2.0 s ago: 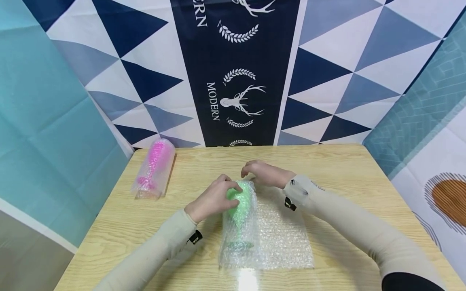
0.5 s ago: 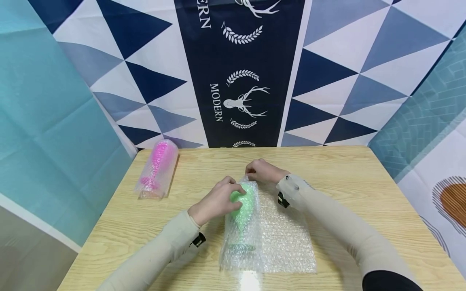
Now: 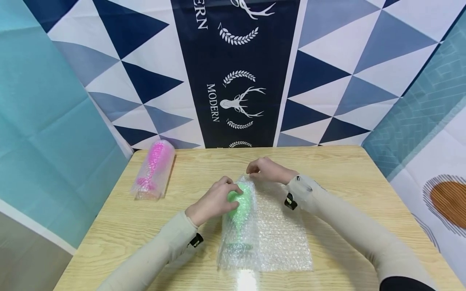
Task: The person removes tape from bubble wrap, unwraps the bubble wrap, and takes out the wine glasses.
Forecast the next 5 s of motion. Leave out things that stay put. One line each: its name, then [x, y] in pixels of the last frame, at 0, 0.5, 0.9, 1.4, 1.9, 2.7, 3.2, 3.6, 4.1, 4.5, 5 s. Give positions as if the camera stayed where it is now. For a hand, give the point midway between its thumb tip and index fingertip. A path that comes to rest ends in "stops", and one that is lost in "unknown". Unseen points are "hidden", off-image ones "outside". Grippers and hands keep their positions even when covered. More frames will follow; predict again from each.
left hand: [248, 199] [247, 199] [247, 199] [246, 199] [247, 198] [248, 200] [247, 200] [244, 200] [242, 201] [235, 202] [229, 188]
right hand: [256, 175] [251, 180] [250, 177] [250, 174] [250, 181] [247, 177] [245, 174] [254, 177] [265, 205] stops

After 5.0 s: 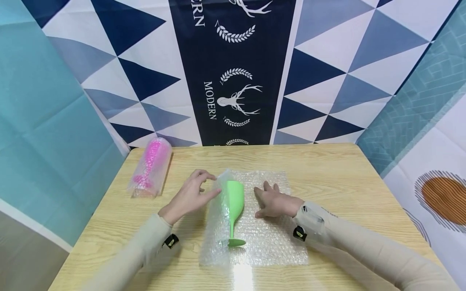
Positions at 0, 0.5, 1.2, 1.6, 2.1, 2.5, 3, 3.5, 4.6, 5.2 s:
clear bubble wrap sheet: [252, 219] [251, 218] [242, 217] [238, 217] stops
left hand: [226, 185] [233, 176] [210, 177] [199, 175] [193, 176] [193, 178] [198, 178] [214, 198] [211, 211] [210, 211]
right hand: [263, 202] [262, 201] [262, 201] [263, 202] [264, 202] [265, 202] [266, 202] [266, 202] [274, 203] [267, 221]

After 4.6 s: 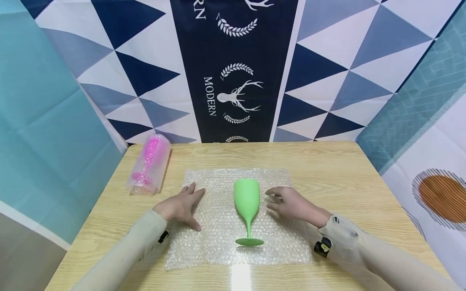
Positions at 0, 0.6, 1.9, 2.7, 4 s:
green plastic wine glass: [248, 207] [248, 207] [246, 207] [241, 202] [238, 183]
right hand: [274, 200] [267, 219] [256, 231] [253, 226] [248, 205]

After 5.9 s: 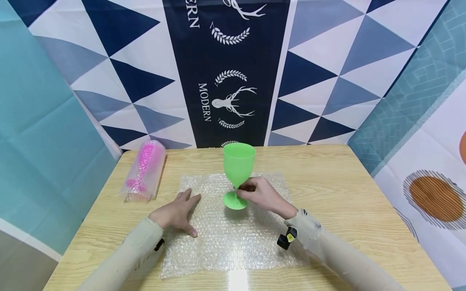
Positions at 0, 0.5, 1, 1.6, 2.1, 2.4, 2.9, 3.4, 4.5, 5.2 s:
green plastic wine glass: [238, 171] [236, 167] [240, 164] [243, 157] [243, 154] [246, 151] stops
right hand: [243, 193] [241, 187] [245, 181] [248, 172] [248, 169] [250, 167] [254, 164] stops

